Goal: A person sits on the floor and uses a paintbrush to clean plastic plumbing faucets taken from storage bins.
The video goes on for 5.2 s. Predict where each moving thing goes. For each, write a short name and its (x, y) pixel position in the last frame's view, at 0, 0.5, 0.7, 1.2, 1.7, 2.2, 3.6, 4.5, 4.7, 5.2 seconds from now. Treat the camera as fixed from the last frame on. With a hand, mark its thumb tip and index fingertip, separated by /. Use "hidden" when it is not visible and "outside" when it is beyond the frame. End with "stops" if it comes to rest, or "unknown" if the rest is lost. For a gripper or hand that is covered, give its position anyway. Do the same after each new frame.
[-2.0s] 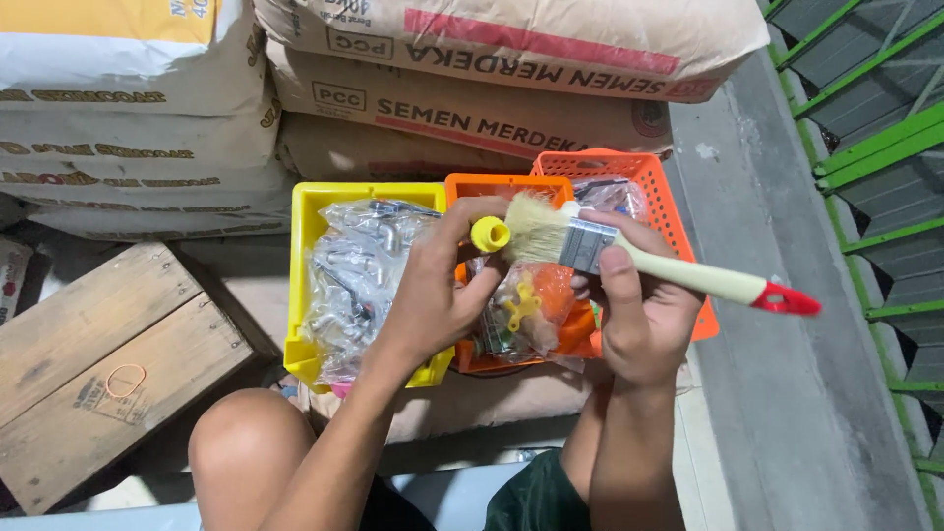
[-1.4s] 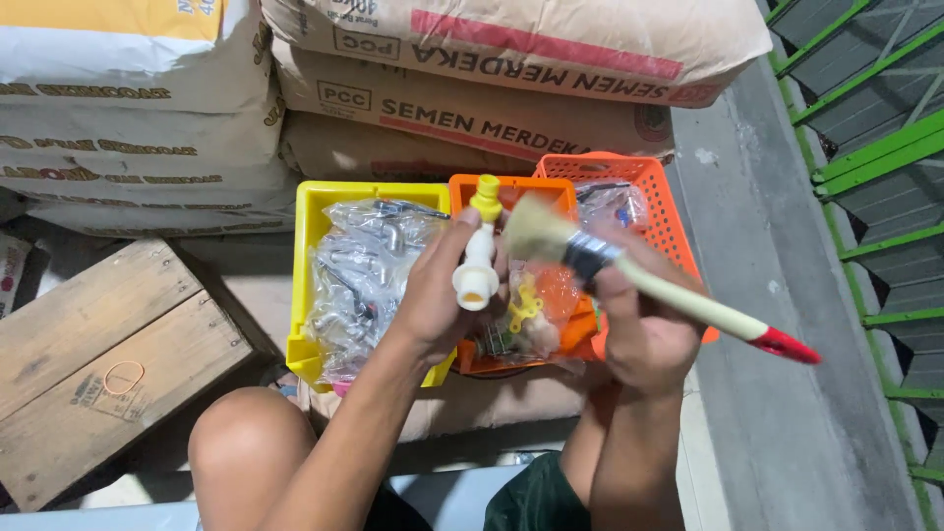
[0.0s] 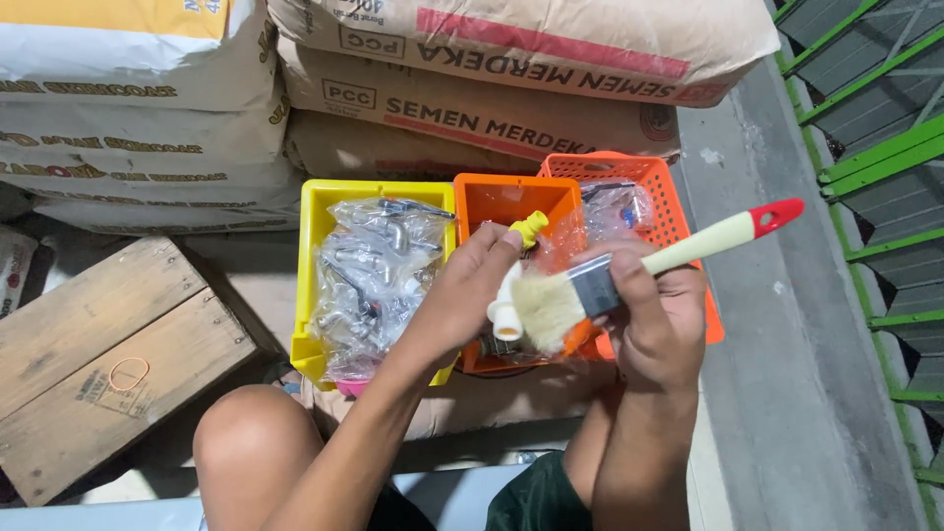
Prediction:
paintbrush with red-tipped cream handle: (659, 261) (684, 297) (680, 298) (657, 281) (657, 278) (641, 274) (634, 259) (656, 271) (652, 269) (610, 285)
white plastic faucet with yellow nozzle: (513, 277) (491, 236) (469, 233) (485, 264) (478, 240) (486, 219) (494, 257) (501, 241) (501, 250) (493, 230)
left hand: (510, 235)/(534, 250) (471, 200)/(487, 214) (444, 190)/(463, 207) (487, 236)/(501, 213) (455, 223)/(488, 202) (489, 217)/(500, 210) (481, 218)/(512, 241) (488, 226)/(499, 246) (485, 219)/(507, 250) (468, 222)/(499, 231)
right hand: (629, 257)/(591, 260) (628, 258)/(620, 218) (625, 272)/(611, 229) (608, 253)/(599, 203) (592, 252)/(579, 209) (581, 260)/(560, 224) (602, 239)/(584, 197) (604, 257)/(584, 220) (597, 249)/(586, 204) (555, 279)/(531, 238)

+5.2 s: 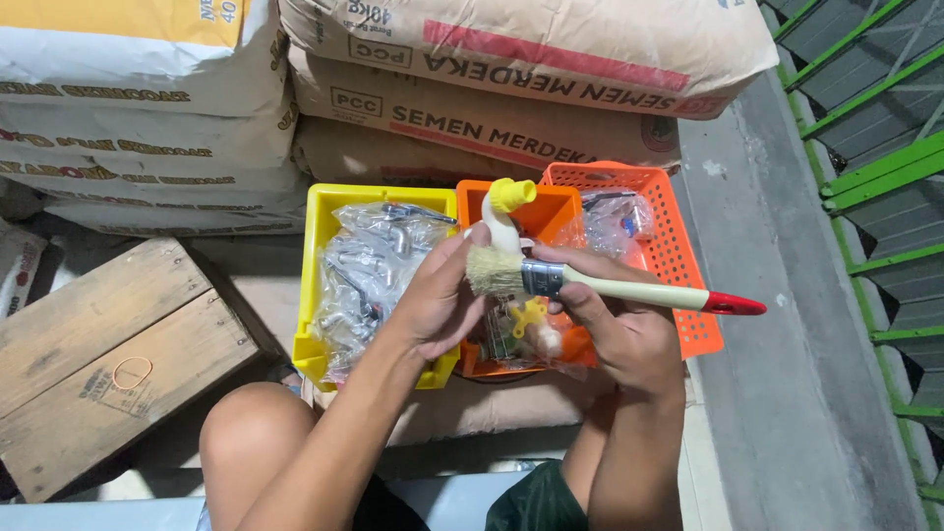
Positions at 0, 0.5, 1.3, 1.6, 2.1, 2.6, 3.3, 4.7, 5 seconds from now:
paintbrush with red-tipped cream handle: (614, 289) (636, 286) (635, 263) (633, 261) (622, 280) (637, 275) (661, 278) (603, 301) (597, 319)
white plastic faucet with yellow nozzle: (501, 236) (494, 220) (504, 223) (511, 249) (472, 249) (482, 256) (492, 263) (466, 247) (472, 223)
left hand: (477, 227)/(507, 236) (494, 229)/(494, 229) (508, 245)/(494, 221) (515, 244)/(513, 223) (467, 202)/(509, 219) (480, 211)/(494, 285) (498, 221)/(522, 246) (458, 199)/(515, 223) (451, 195)/(482, 212)
right hand: (561, 283)/(539, 244) (574, 272)/(555, 243) (595, 239)/(588, 196) (598, 243)/(591, 201) (566, 269)/(546, 237) (592, 266)/(579, 230) (634, 275)/(597, 256) (546, 295)/(528, 271) (535, 319)/(513, 297)

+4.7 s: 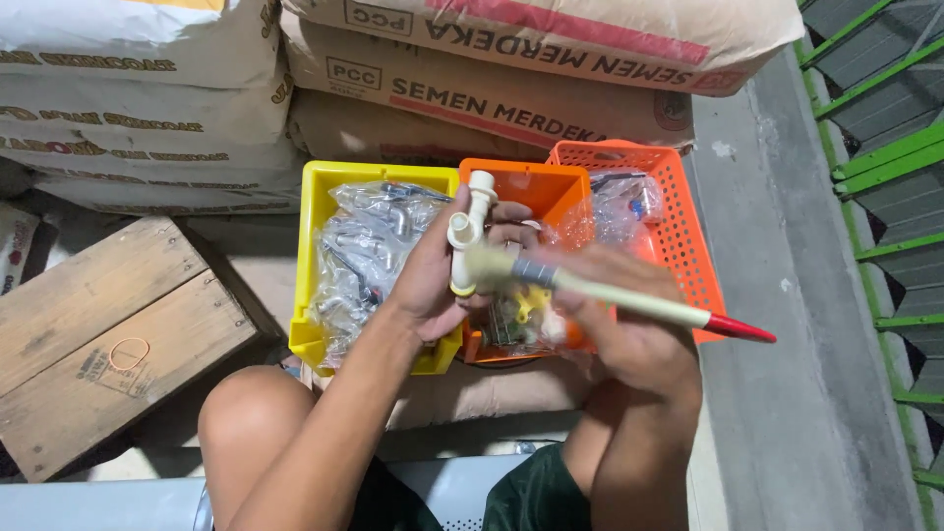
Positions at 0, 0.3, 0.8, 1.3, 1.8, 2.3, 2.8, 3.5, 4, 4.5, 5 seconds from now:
paintbrush with red-tipped cream handle: (615, 296) (609, 316) (609, 291) (620, 286) (643, 262) (658, 271) (678, 272) (696, 267) (653, 294) (662, 282) (638, 291)
white plastic faucet with yellow nozzle: (468, 235) (474, 209) (451, 201) (447, 191) (474, 196) (501, 187) (509, 199) (512, 200) (513, 211) stops
left hand: (459, 183)/(520, 210) (451, 178)/(485, 197) (474, 198)/(459, 176) (482, 177)/(475, 186) (481, 232)/(476, 164) (487, 231)/(500, 192) (468, 169)/(493, 216) (477, 177)/(485, 253) (481, 163)/(486, 243) (477, 178)/(470, 255) (478, 176)/(481, 255)
right hand: (553, 288)/(534, 262) (542, 315)/(518, 291) (553, 280)/(528, 236) (557, 270)/(544, 224) (599, 242)/(588, 183) (617, 253)/(599, 194) (634, 253)/(617, 193) (667, 249)/(635, 212) (591, 283)/(570, 237) (606, 251)/(597, 197) (587, 260)/(579, 225)

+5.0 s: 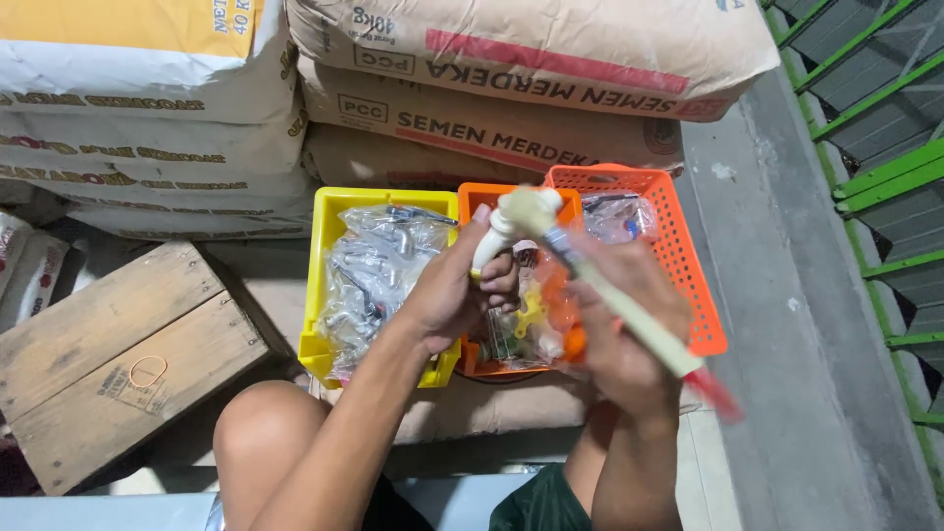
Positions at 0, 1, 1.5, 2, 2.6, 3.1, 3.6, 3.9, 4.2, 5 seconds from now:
paintbrush with red-tipped cream handle: (619, 304) (676, 297) (634, 283) (644, 271) (622, 283) (633, 273) (643, 258) (650, 254) (650, 255) (673, 274)
white plastic faucet with yellow nozzle: (504, 229) (517, 214) (516, 233) (497, 216) (467, 217) (483, 222) (513, 197) (512, 231) (514, 229) (498, 232)
left hand: (476, 201)/(480, 273) (496, 255)/(485, 228) (491, 250)/(498, 222) (480, 230)/(481, 198) (435, 187)/(475, 213) (457, 196)/(486, 211) (493, 239)/(487, 199) (502, 246)/(507, 213) (491, 240)/(493, 205) (458, 213)/(488, 206)
right hand: (573, 276)/(565, 244) (633, 278)/(616, 232) (589, 264)/(572, 222) (614, 251)/(599, 209) (580, 266)/(564, 222) (600, 266)/(580, 223) (607, 241)/(606, 201) (621, 235)/(604, 199) (625, 234)/(616, 197) (654, 264)/(638, 229)

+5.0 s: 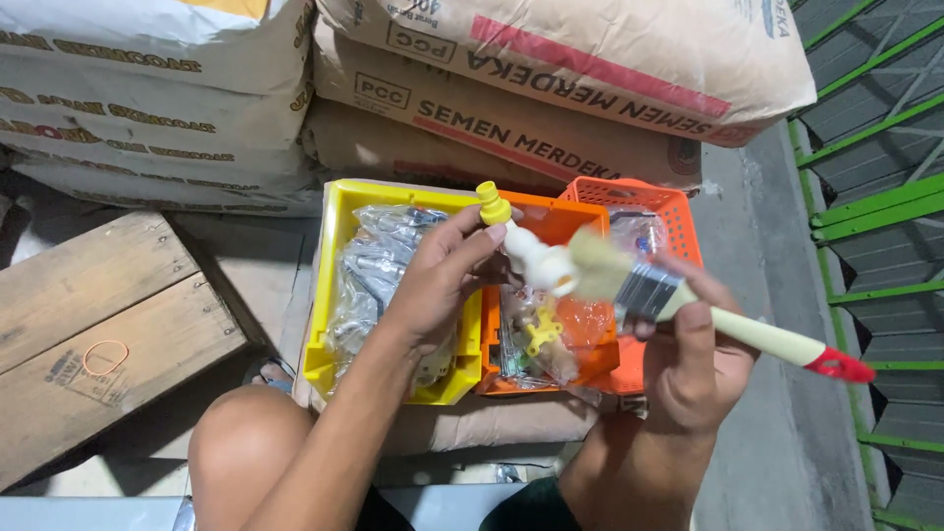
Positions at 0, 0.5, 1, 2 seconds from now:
paintbrush with red-tipped cream handle: (715, 317) (656, 334) (654, 335) (652, 326)
white plastic faucet with yellow nozzle: (528, 251) (482, 270) (497, 276) (507, 293)
left hand: (490, 227)/(516, 220) (495, 234)/(526, 254) (510, 239)/(554, 244) (510, 251)/(536, 268)
right hand: (699, 306)/(678, 264) (616, 314)/(597, 274) (595, 318)/(591, 274) (597, 309)/(589, 268)

